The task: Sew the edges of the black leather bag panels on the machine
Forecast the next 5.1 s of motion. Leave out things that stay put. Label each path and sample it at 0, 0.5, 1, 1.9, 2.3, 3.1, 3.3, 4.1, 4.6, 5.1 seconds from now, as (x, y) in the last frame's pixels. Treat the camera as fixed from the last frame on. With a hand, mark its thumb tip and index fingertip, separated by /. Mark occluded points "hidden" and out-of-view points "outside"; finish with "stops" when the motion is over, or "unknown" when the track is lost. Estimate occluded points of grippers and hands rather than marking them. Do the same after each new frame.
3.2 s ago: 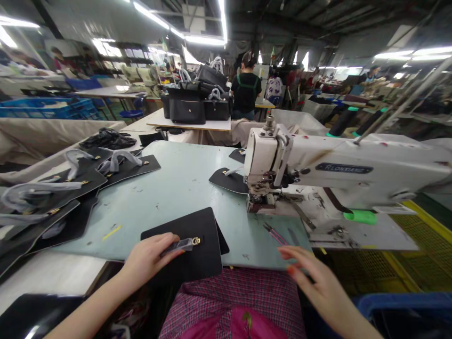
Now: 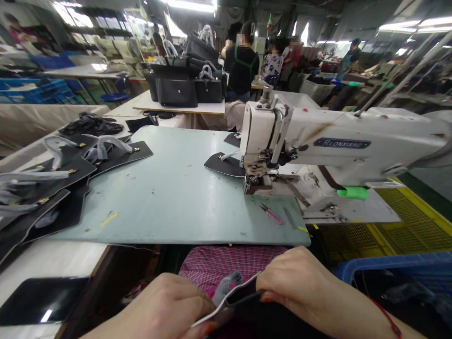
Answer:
black leather bag panel with wrapped handle: (237, 299) (250, 279) (216, 283) (217, 285) (222, 288) (222, 285) (222, 284) (219, 266) (217, 268) (217, 264)
left hand: (204, 321)/(214, 328) (175, 277)/(191, 266) (186, 247)/(185, 236) (190, 268)/(189, 263) (197, 263)/(196, 262) (206, 259)/(206, 269) (210, 258)/(212, 266) (213, 258)/(217, 265) (215, 261)/(218, 269) (211, 252)/(212, 262)
right hand: (262, 289)/(266, 300) (311, 236)/(298, 249) (236, 253)/(232, 253) (236, 265)/(225, 259) (235, 256)/(226, 254) (226, 253)/(216, 252) (229, 249)/(222, 257) (220, 247)/(211, 244) (221, 247)/(218, 251) (223, 242)/(218, 250)

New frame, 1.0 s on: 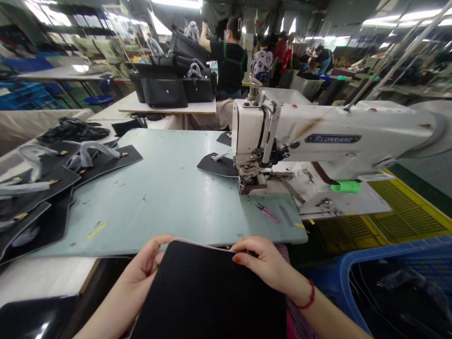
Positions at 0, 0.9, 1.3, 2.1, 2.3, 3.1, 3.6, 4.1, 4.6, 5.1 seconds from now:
black leather bag panel with wrapped handle: (212, 292) (213, 293) (218, 296) (218, 294) (218, 293) (213, 275) (211, 276) (212, 272) (206, 268) (164, 210)
left hand: (178, 257)/(178, 244) (184, 278)/(184, 272) (190, 272)/(190, 270) (200, 267)/(201, 278) (204, 266)/(207, 274) (207, 265)/(212, 273) (209, 268)/(213, 277) (205, 260)/(206, 270) (187, 250)/(192, 257) (195, 246)/(204, 238)
right hand: (232, 257)/(227, 257) (232, 271)/(220, 265) (230, 262)/(221, 260) (220, 260)/(210, 259) (223, 255)/(217, 263) (213, 254)/(204, 251) (215, 254)/(211, 259) (216, 248)/(211, 257) (211, 243)/(215, 252) (227, 225)/(213, 222)

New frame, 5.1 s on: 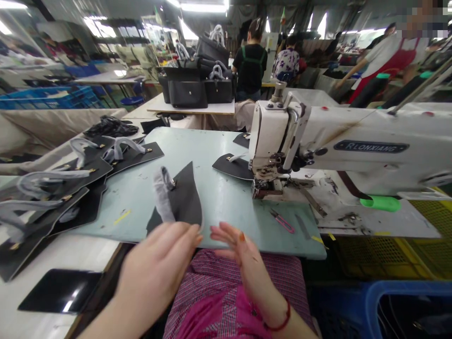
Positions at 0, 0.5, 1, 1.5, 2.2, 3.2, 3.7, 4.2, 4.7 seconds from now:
black leather bag panel with wrapped handle: (180, 207) (202, 237) (230, 184) (233, 187) (235, 183) (232, 182) (231, 177) (224, 179) (216, 197)
left hand: (206, 247)/(216, 241) (195, 265)/(193, 254) (237, 192)/(231, 192) (244, 180)/(240, 181) (244, 188)/(243, 190) (244, 186)/(243, 187) (243, 184)/(241, 187) (245, 190)/(243, 196) (252, 201)/(249, 198)
right hand: (239, 230)/(225, 224) (228, 243)/(222, 256) (250, 200)/(243, 218) (255, 188)/(247, 204) (255, 188)/(249, 203) (253, 188)/(245, 203) (250, 188)/(243, 201) (253, 188)/(251, 205) (259, 189)/(262, 207)

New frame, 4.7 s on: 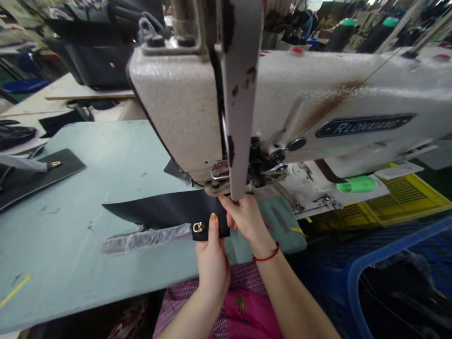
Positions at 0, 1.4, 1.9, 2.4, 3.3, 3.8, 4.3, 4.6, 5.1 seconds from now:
black leather bag panel with wrapped handle: (174, 170) (133, 182) (111, 194) (85, 207) hidden hidden hidden hidden hidden
black leather bag panel with wrapped handle: (169, 215) (172, 222) (172, 222) (172, 222) (169, 220) (170, 227) (167, 216) (166, 216) (162, 221)
pink thread snips: (268, 226) (228, 220) (198, 201) (254, 230) (265, 238) (265, 238) (265, 238) (265, 238) hidden
left hand: (215, 216)/(213, 209) (75, 138)/(75, 132) unknown
right hand: (221, 196)/(229, 221) (230, 224)/(231, 218) (203, 205)/(210, 203) (250, 232)/(247, 232) (221, 214)/(231, 229) (221, 211)/(234, 226) (219, 205)/(233, 220) (220, 222)/(225, 235) (220, 221)/(218, 235)

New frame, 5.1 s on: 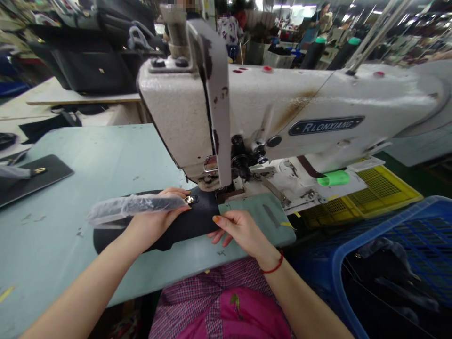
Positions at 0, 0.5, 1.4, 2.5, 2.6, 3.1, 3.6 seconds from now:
black leather bag panel with wrapped handle: (157, 221) (159, 224) (158, 221) (168, 214) (169, 213) (167, 211) (166, 217)
left hand: (184, 207)/(186, 205) (184, 204)/(184, 203) (187, 206)/(187, 202) (204, 232)/(205, 241) (205, 222)/(213, 224) (207, 203)/(202, 223) (208, 204)/(204, 222)
right hand: (214, 216)/(212, 230) (213, 215)/(213, 230) (213, 215)/(220, 234) (209, 194)/(215, 217) (209, 194)/(215, 217) (215, 200)/(214, 215) (214, 202)/(217, 213)

